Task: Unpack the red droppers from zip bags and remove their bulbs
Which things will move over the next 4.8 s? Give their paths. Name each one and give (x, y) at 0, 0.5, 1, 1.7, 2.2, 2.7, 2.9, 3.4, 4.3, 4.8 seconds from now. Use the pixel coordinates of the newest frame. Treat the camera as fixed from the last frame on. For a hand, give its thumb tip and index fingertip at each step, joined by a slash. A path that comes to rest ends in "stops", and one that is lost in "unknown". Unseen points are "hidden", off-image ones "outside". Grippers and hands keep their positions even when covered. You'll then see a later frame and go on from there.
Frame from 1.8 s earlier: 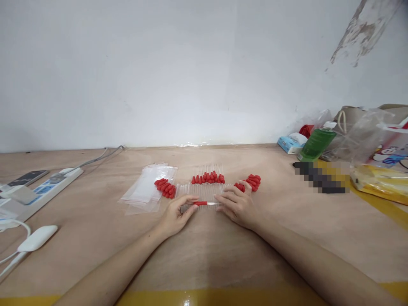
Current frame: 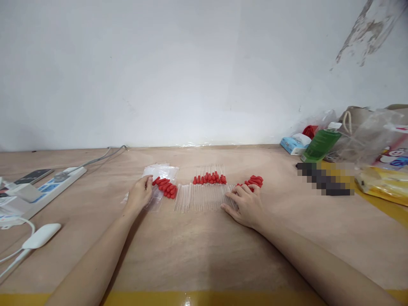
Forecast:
red rubber dropper bulb: hidden hidden (209, 177) (197, 209) (202, 218) (175, 191) (153, 177) (154, 182) hidden hidden
clear glass dropper tube: hidden hidden hidden (212, 203) (216, 219) (226, 193) (234, 195) (232, 196) hidden hidden
red rubber dropper bulb: hidden hidden hidden hidden hidden hidden hidden hidden (214, 177) (205, 186)
left hand: (152, 179)/(154, 177) (194, 183)/(195, 179) (209, 177)/(212, 176) (192, 213)/(198, 208) (205, 220)/(207, 220) (170, 196)/(175, 190) (154, 180)/(154, 173) (158, 181)/(158, 180) (215, 177)/(217, 177) (201, 192)/(205, 187)
right hand: (224, 204)/(227, 198) (230, 196)/(230, 196) (230, 196)/(231, 200) (219, 212)/(215, 197) (216, 218)/(217, 219) (232, 198)/(227, 194) (237, 192)/(233, 191) (234, 193)/(231, 193) (228, 217)/(225, 193) (228, 201)/(227, 187)

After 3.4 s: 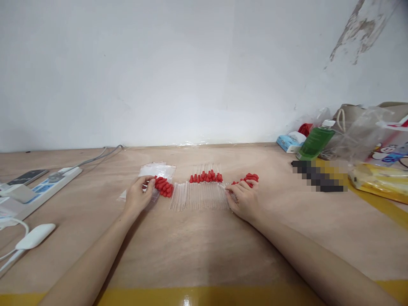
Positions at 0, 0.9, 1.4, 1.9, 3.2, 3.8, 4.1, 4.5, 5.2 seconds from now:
red rubber dropper bulb: hidden (210, 176) (200, 184) (200, 211) (148, 183) hidden hidden hidden hidden
clear glass dropper tube: hidden hidden (209, 176) (213, 213) (232, 191) hidden hidden hidden hidden
red rubber dropper bulb: hidden hidden hidden hidden hidden hidden (218, 176) (213, 174) (199, 209)
clear glass dropper tube: hidden hidden hidden hidden hidden hidden hidden (218, 167) (212, 210)
left hand: (154, 180)/(154, 179) (211, 176)/(213, 175) (196, 190)/(200, 186) (199, 213)/(204, 209) (152, 180)/(150, 180) (203, 186)/(204, 184) (225, 179)/(220, 176) (213, 175)/(212, 171) (202, 212)/(203, 211)
right hand: (229, 191)/(227, 191) (224, 215)/(220, 191) (223, 199)/(222, 186) (213, 212)/(211, 210) (233, 188)/(230, 187) (228, 192)/(226, 189) (222, 195)/(223, 192) (228, 190)/(228, 182) (214, 209)/(212, 209)

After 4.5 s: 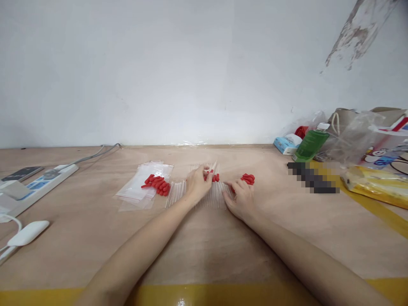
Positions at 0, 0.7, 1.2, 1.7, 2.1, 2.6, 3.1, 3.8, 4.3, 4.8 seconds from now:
red rubber dropper bulb: (210, 173) (195, 208) (172, 191) (149, 179) hidden hidden hidden hidden hidden hidden
clear glass dropper tube: (215, 167) (208, 209) (221, 188) (227, 185) hidden hidden hidden hidden hidden hidden
red rubber dropper bulb: hidden hidden hidden hidden hidden (206, 175) (203, 173) (195, 205) (196, 212) (197, 214)
clear glass dropper tube: hidden hidden hidden hidden hidden hidden (207, 165) (209, 205) (208, 211) (209, 213)
left hand: (210, 175)/(209, 171) (198, 211)/(199, 210) (168, 192)/(172, 189) (154, 178)/(154, 177) (167, 182)/(168, 181) (211, 175)/(209, 174) (206, 172)/(205, 165) (195, 209)/(200, 200) (192, 214)/(195, 216) (192, 215)/(195, 218)
right hand: (224, 190)/(225, 182) (210, 208)/(208, 208) (228, 190)/(223, 188) (232, 185)/(231, 187) (225, 193)/(224, 192) (220, 215)/(220, 184) (222, 198)/(226, 182) (212, 205)/(208, 203) (213, 209)/(208, 210) (215, 212)/(207, 211)

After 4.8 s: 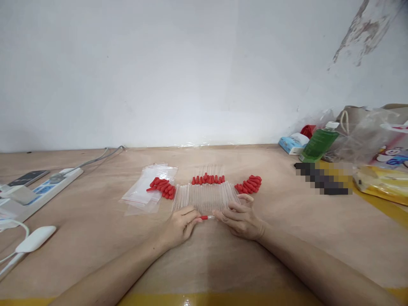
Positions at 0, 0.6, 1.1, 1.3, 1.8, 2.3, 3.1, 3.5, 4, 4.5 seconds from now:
red rubber dropper bulb: (204, 218) (161, 178) hidden hidden hidden hidden hidden hidden hidden hidden
clear glass dropper tube: (217, 217) (235, 185) hidden hidden hidden hidden hidden hidden hidden hidden
red rubber dropper bulb: hidden hidden hidden (195, 179) (203, 175) (198, 208) (195, 213) (144, 173) (150, 182) hidden
clear glass dropper tube: hidden hidden hidden hidden (206, 167) (213, 208) (217, 213) (228, 185) (219, 196) hidden
left hand: (199, 219)/(202, 222) (159, 182)/(163, 173) (179, 184)/(177, 178) (199, 177)/(195, 179) (204, 170)/(200, 174) (196, 211)/(195, 211) (190, 214)/(194, 215) (146, 177)/(145, 170) (147, 180)/(149, 182) (171, 185)/(171, 183)
right hand: (223, 216)/(214, 215) (241, 186)/(237, 186) (238, 189)/(237, 191) (233, 193)/(232, 191) (235, 189)/(236, 188) (218, 213)/(214, 202) (226, 211)/(225, 213) (230, 186)/(225, 186) (216, 197)/(219, 197) (217, 196)/(222, 192)

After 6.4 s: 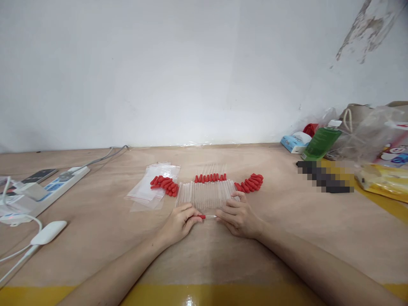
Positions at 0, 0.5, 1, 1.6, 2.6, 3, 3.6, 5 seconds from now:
red rubber dropper bulb: (201, 217) (168, 184) (158, 175) (154, 179) hidden hidden hidden hidden
clear glass dropper tube: (215, 217) (227, 191) (219, 194) hidden hidden hidden hidden hidden
red rubber dropper bulb: hidden hidden hidden hidden (195, 176) (196, 199) (203, 214) (163, 184)
clear glass dropper tube: hidden hidden hidden hidden (198, 168) (211, 196) (217, 214) (211, 195)
left hand: (201, 217)/(204, 220) (169, 189)/(172, 184) (157, 178)/(155, 175) (154, 175)/(155, 175) (195, 175)/(192, 169) (190, 202)/(195, 189) (204, 215)/(206, 213) (171, 184)/(171, 183)
right hand: (219, 217)/(218, 217) (235, 196)/(229, 192) (220, 190)/(219, 192) (209, 200)/(218, 194) (231, 201)/(230, 202) (224, 206)/(222, 191) (219, 213)/(218, 213) (211, 195)/(213, 195)

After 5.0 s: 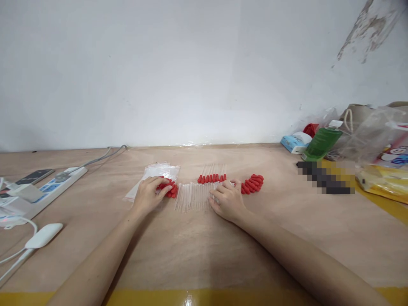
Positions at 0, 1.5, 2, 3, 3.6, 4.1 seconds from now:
red rubber dropper bulb: hidden (203, 176) (198, 183) (183, 207) (159, 172) (156, 179)
clear glass dropper tube: hidden (206, 168) (208, 174) (220, 199) (212, 195) (211, 196)
left hand: (170, 185)/(170, 184) (203, 178)/(206, 172) (193, 186)/(195, 181) (180, 208)/(186, 205) (159, 173)/(156, 171) (161, 176)/(161, 177)
right hand: (211, 196)/(213, 196) (212, 207)/(215, 198) (216, 195)/(217, 179) (228, 201)/(224, 201) (213, 195)/(215, 198) (204, 203)/(212, 198)

